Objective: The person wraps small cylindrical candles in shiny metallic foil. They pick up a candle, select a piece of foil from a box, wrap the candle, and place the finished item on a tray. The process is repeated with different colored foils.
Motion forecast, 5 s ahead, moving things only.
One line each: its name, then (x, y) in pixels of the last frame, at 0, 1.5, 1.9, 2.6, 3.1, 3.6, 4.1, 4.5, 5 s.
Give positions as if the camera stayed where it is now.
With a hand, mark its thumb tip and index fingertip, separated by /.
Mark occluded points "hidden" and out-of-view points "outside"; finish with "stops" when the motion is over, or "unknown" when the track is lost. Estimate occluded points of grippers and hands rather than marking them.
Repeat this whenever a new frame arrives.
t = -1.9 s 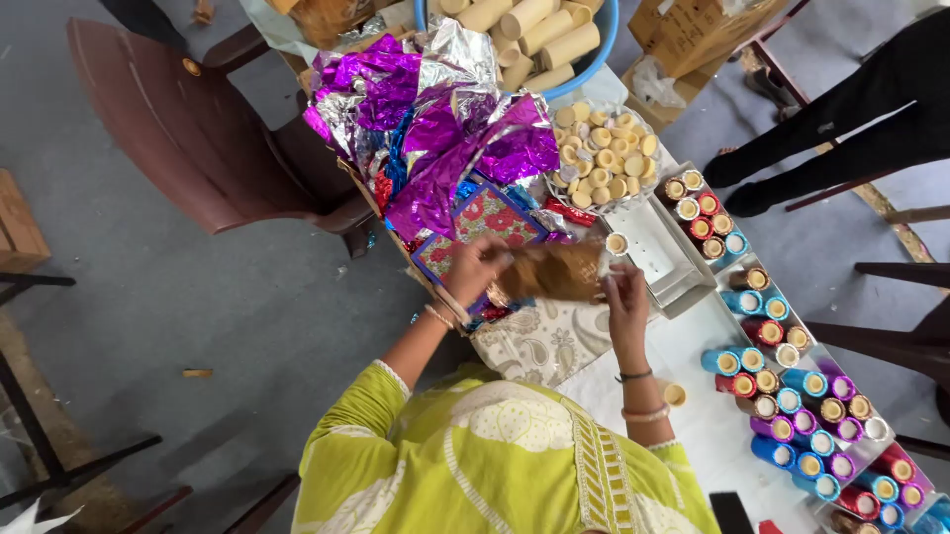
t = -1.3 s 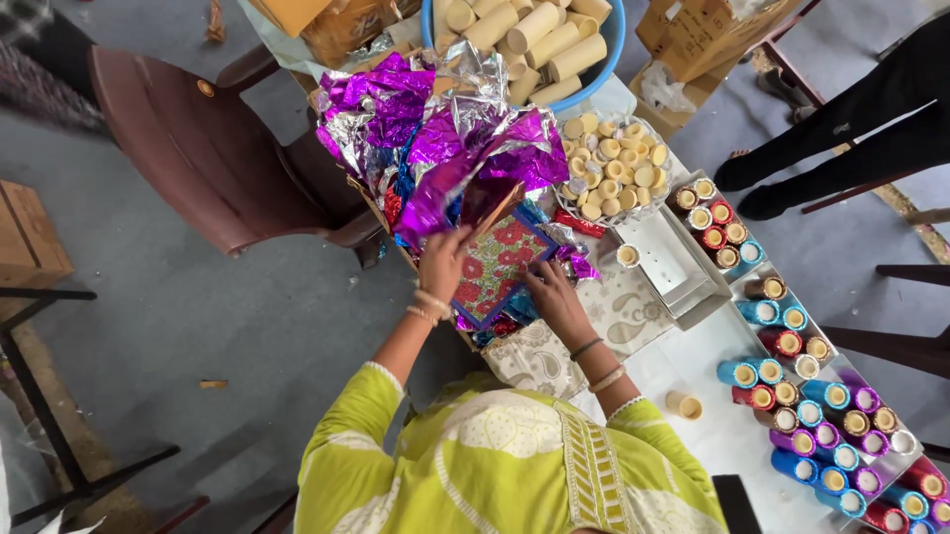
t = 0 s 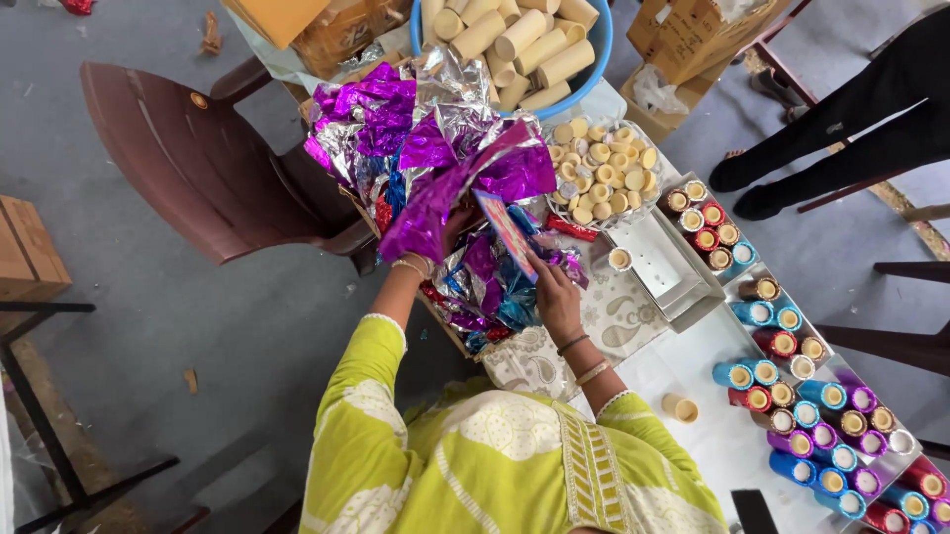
small purple foil piece: (566, 267) (562, 257) (556, 282) (558, 267) (529, 299) (541, 282) (541, 282) hidden hidden
left hand: (465, 214)/(453, 185) (528, 300)/(528, 276) (523, 298)/(540, 270) (520, 302)/(531, 273) (521, 318)/(536, 298) (517, 301)/(519, 290) (512, 307)/(512, 298) (515, 301)/(520, 289) (513, 298)/(510, 288)
right hand: (537, 279)/(528, 253) (564, 270)/(562, 256) (555, 290)/(556, 280) (582, 281)/(578, 279) (553, 265)/(566, 251) (568, 252)/(568, 257) (577, 260)/(581, 252) (537, 269)/(544, 263) (535, 274)/(541, 273)

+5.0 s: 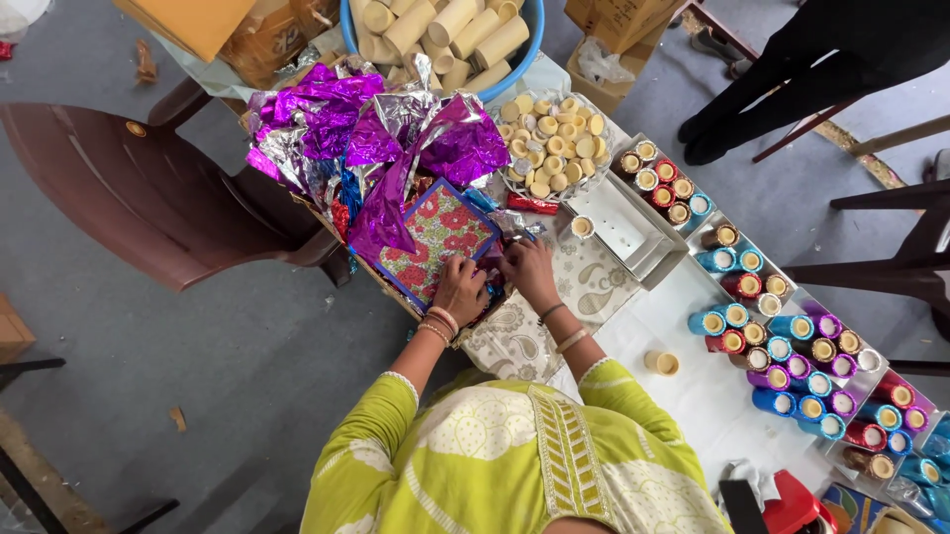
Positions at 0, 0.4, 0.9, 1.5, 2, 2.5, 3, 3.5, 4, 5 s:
red foil sheet: hidden (504, 258) (509, 257) (528, 267) (531, 272) (562, 286) (595, 286) (632, 289) (558, 267) (489, 323)
silver and copper foil sheet: hidden hidden hidden hidden hidden hidden (516, 266) (516, 266) (516, 266) (509, 323)
left hand: (484, 288)/(480, 279) (480, 283)/(477, 271) (481, 288)/(489, 271) (477, 283)/(474, 268) (473, 275)/(477, 257) (472, 272)/(474, 254) (473, 277)/(475, 260) (474, 273)/(479, 265) (481, 284)/(481, 270) (457, 272)/(477, 251)
right hand: (502, 261)/(508, 259) (521, 273)/(531, 272) (525, 265)/(528, 251) (546, 255)/(546, 248) (550, 277)/(556, 260) (587, 304)/(590, 291) (621, 302)/(613, 295) (653, 307)/(645, 295) (556, 271)/(561, 272) (543, 295)/(539, 295)

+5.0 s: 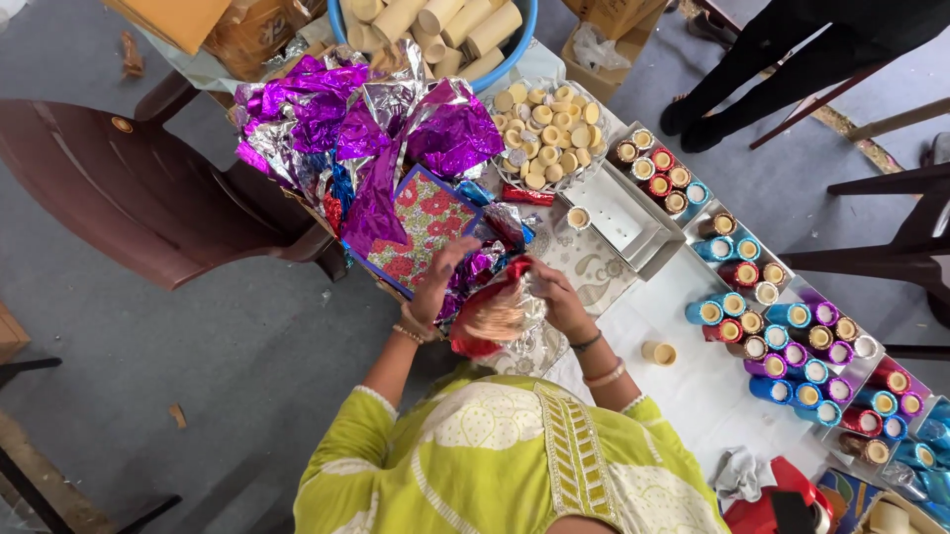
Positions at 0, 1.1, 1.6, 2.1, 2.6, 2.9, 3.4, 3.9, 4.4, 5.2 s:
red foil sheet: (484, 314) (496, 267) (491, 272) stops
silver and copper foil sheet: (505, 314) (590, 307) (583, 320) (603, 329) (622, 355) (637, 358) (656, 374) (657, 385) (677, 379) (657, 375)
left hand: (451, 264)/(471, 242) (478, 289)/(498, 272) (486, 283)/(492, 279) (456, 279)/(480, 261) (591, 329)/(603, 279) (632, 317)/(629, 319) (645, 324)/(634, 328) (650, 342)/(644, 342) (660, 364)/(665, 355) (667, 349)/(670, 350)
right hand: (538, 286)/(534, 286) (622, 340)/(622, 337) (608, 342)/(613, 345) (625, 351)/(629, 352) (653, 375)/(657, 362) (671, 375)/(669, 380) (694, 384)/(684, 385) (684, 378)/(682, 371) (686, 379)/(686, 379) (693, 374)/(690, 367)

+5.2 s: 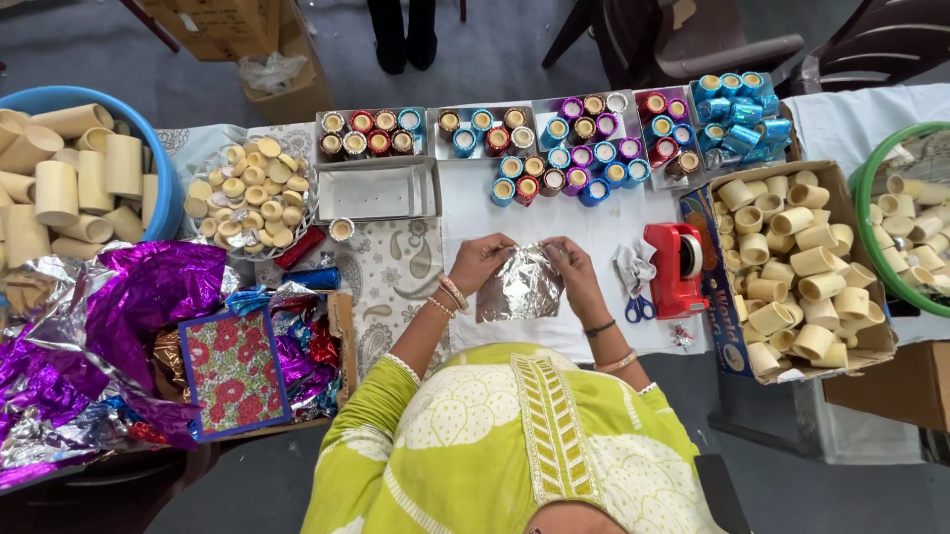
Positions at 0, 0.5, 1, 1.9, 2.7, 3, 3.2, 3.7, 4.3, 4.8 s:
silver and copper foil sheet: (520, 282) (515, 272) (521, 264) (523, 286) (521, 285) (496, 280) (480, 280) (496, 275) (503, 275) (502, 257)
cream cylindrical candle: (510, 251) (510, 251) (510, 251) (510, 251) (510, 251) (510, 251) (510, 251) (557, 249) (503, 270) (499, 266)
left hand: (514, 252)/(518, 250) (490, 240)/(485, 246) (505, 261)/(505, 254) (512, 271)/(512, 259) (493, 270)/(497, 266) (464, 282)/(465, 273) (450, 294)/(443, 278) (471, 303)/(480, 283) (482, 316)/(487, 287) (489, 280)/(484, 277)
right hand: (548, 250)/(543, 246) (544, 255)/(548, 241) (522, 267)/(527, 233) (529, 266)/(531, 264) (550, 250)/(546, 250) (548, 270)/(551, 249) (519, 281)/(523, 241) (547, 259)/(565, 236) (504, 287)/(510, 262) (508, 274)/(505, 264)

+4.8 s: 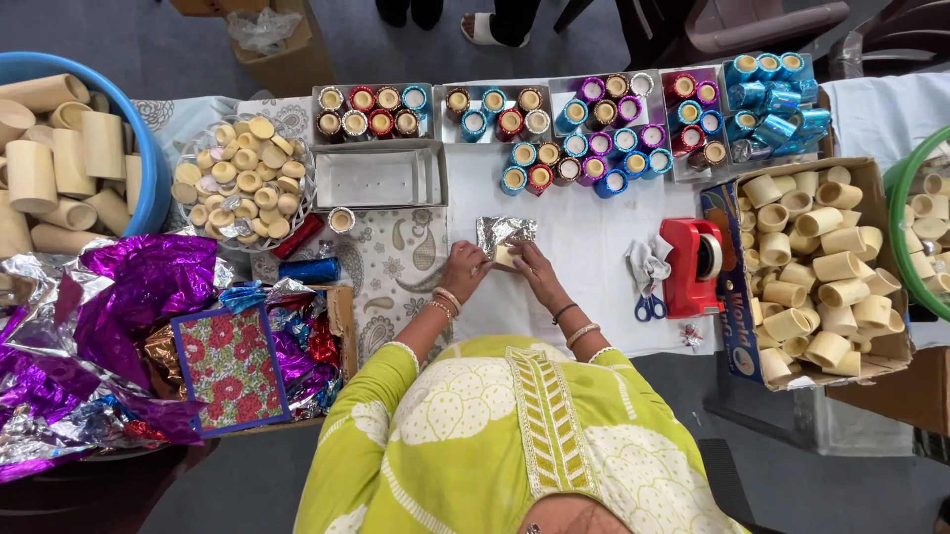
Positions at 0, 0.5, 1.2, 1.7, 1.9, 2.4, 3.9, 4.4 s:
left hand: (492, 265)/(487, 261) (487, 246)/(482, 244) (501, 271)/(511, 261) (496, 267)/(504, 263) (496, 267)/(506, 263) (499, 261)/(505, 259) (496, 261)/(495, 256) (489, 259)/(492, 256)
right hand: (513, 259)/(510, 249) (510, 255)/(511, 246) (516, 248)/(514, 247) (520, 239)/(521, 237) (510, 241)/(506, 222) (508, 250)/(506, 246) (516, 267)/(503, 257) (514, 264)/(507, 257)

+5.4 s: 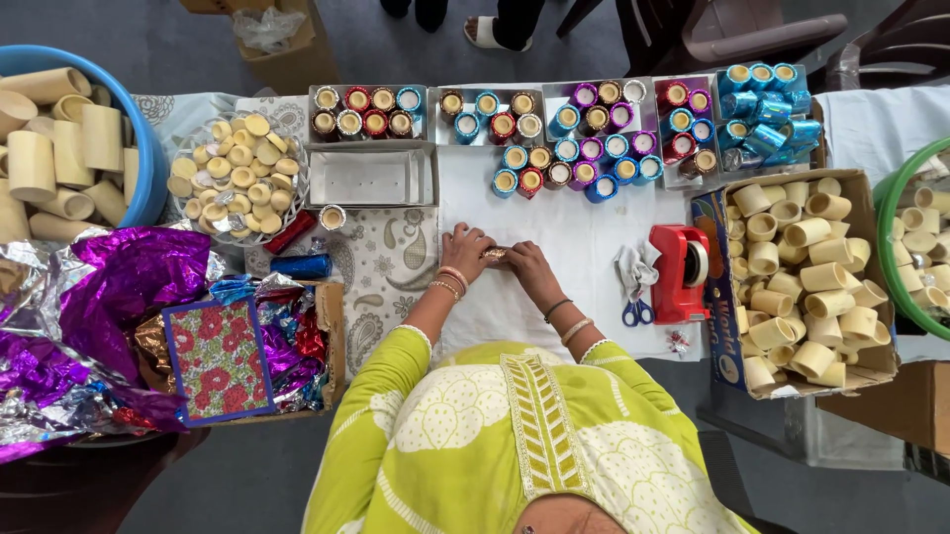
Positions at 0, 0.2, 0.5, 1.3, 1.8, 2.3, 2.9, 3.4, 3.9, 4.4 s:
left hand: (494, 259)/(493, 246) (495, 262)/(494, 245) (496, 264)/(493, 246) (500, 278)/(494, 250) (499, 284)/(495, 252) (494, 265)/(495, 250) (495, 262)/(489, 249) (493, 264)/(492, 257) (492, 261)/(493, 259) (489, 256)/(490, 249)
right hand: (506, 265)/(501, 256) (526, 272)/(525, 264) (516, 284)/(526, 276) (509, 265)/(515, 244) (502, 263)/(508, 253) (503, 264)/(503, 250) (502, 261)/(497, 248) (511, 246)/(505, 243) (502, 256)/(503, 249) (506, 259)/(508, 248)

